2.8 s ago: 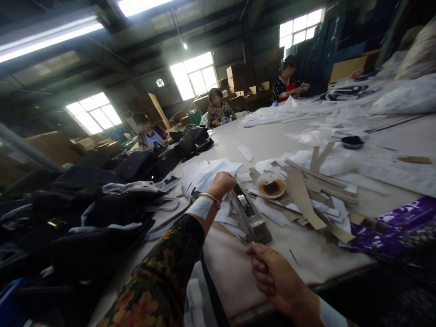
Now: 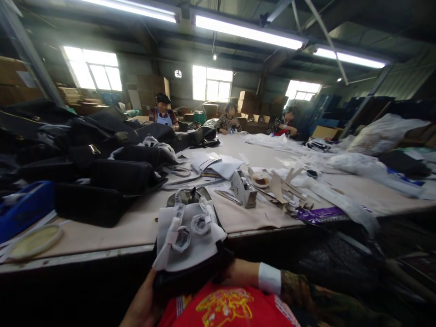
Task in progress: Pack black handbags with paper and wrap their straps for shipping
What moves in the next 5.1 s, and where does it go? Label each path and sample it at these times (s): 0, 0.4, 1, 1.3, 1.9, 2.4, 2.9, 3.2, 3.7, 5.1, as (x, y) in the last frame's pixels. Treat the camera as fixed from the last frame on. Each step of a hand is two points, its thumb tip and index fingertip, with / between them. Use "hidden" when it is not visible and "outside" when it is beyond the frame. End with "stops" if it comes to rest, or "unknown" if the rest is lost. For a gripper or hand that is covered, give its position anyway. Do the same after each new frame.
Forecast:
black handbag with white-wrapped straps: (189, 243) (191, 245) (194, 237) (193, 232) (193, 231) (195, 231) (195, 230) (195, 232) (196, 237) (191, 236)
right hand: (220, 286)/(214, 284) (233, 285)/(224, 295) (210, 232)/(214, 233) (211, 227)/(210, 234) (226, 245)/(227, 251) (221, 246)/(226, 252) (220, 252)/(219, 253) (223, 256)/(216, 254) (221, 251)/(217, 250) (180, 302)/(162, 267)

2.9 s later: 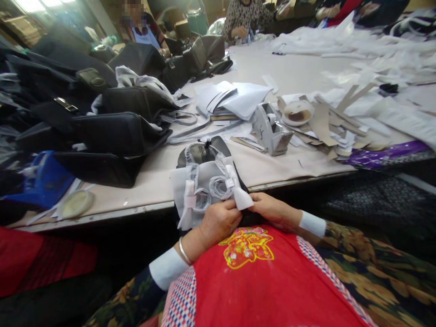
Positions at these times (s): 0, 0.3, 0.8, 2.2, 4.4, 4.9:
black handbag with white-wrapped straps: (210, 187) (209, 191) (211, 192) (200, 206) hidden (181, 203)
left hand: (241, 215)/(238, 218) (234, 226)/(233, 227) (183, 175)/(180, 168) unknown
right hand: (241, 211)/(239, 209) (244, 214)/(236, 210) (242, 210)/(237, 206) (200, 280)/(175, 242) (257, 184)/(237, 181) (243, 182)/(224, 184)

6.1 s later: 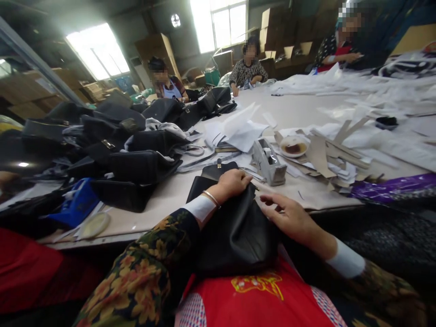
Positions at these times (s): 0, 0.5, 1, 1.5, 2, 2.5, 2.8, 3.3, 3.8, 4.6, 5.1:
black handbag with white-wrapped straps: (233, 227) (222, 223) (221, 222) (222, 221) (220, 225) (217, 225) (218, 226) (219, 225) stops
left hand: (253, 177)/(246, 183) (211, 180)/(208, 185) (209, 182)/(209, 185) (209, 181)/(207, 185) (224, 173)/(220, 178) (214, 174)/(212, 179) (218, 177)/(215, 185) (217, 186)/(212, 190) (215, 182)/(213, 185) (221, 182)/(220, 185) (218, 187)/(217, 178)
right hand: (263, 209)/(259, 199) (249, 207)/(248, 204) (214, 182)/(220, 183) (223, 178)/(228, 178) (221, 184)/(223, 172) (224, 208)/(228, 186) (230, 219)/(232, 193) (245, 211)/(246, 208) (245, 206)/(250, 213) (247, 211)/(239, 207) (246, 212)/(238, 208)

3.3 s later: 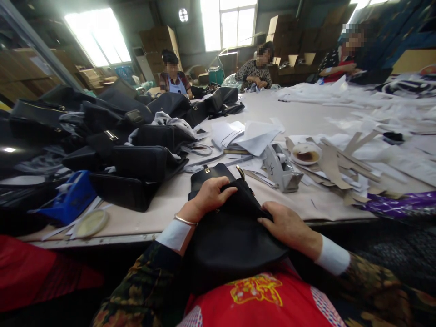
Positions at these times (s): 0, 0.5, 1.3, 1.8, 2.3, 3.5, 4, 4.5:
left hand: (235, 189)/(228, 193) (229, 185)/(226, 187) (240, 186)/(238, 189) (236, 191)/(235, 182) (246, 195)/(242, 199) (242, 186)/(237, 190) (243, 186)/(238, 190) (242, 186)/(240, 192)
right hand: (262, 218)/(262, 215) (266, 213)/(270, 221) (269, 219)/(259, 214) (268, 220)/(258, 215) (270, 224)/(259, 218) (263, 209)/(263, 209) (262, 209)/(263, 211) (231, 207)/(228, 202)

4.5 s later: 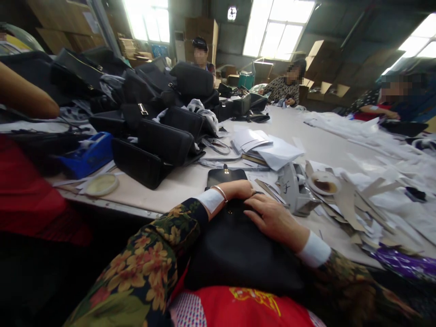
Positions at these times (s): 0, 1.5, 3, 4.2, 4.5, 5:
black handbag with white-wrapped straps: (240, 241) (247, 240) (242, 231) (243, 231) (240, 231) (240, 229)
left hand: (257, 194)/(253, 200) (231, 230)/(232, 225) (219, 234)/(211, 243) (223, 224)/(229, 211) (239, 210)/(227, 197) (240, 217)/(233, 196)
right hand: (247, 212)/(244, 206) (249, 213)/(246, 204) (248, 212)/(247, 197) (245, 211)/(245, 197) (245, 211)/(245, 197) (238, 209)/(236, 196)

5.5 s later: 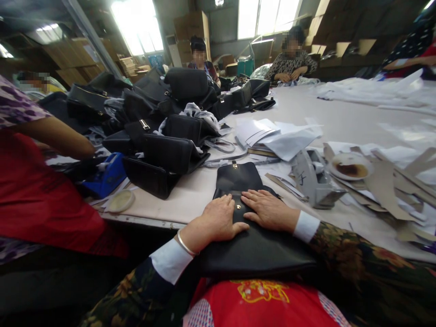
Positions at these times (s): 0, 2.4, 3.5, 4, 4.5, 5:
black handbag with white-wrapped straps: (251, 229) (275, 231) (250, 216) (260, 202) (258, 185) (258, 185)
left hand: (249, 225)/(235, 200) (259, 215)/(253, 198) (254, 182)/(251, 188) (258, 145)/(257, 147) (286, 145)/(285, 149) (284, 146)/(284, 148)
right hand: (243, 214)/(240, 197) outside (235, 197)/(229, 186) (243, 191)/(239, 187) (292, 144)/(290, 145) (289, 147)/(288, 139)

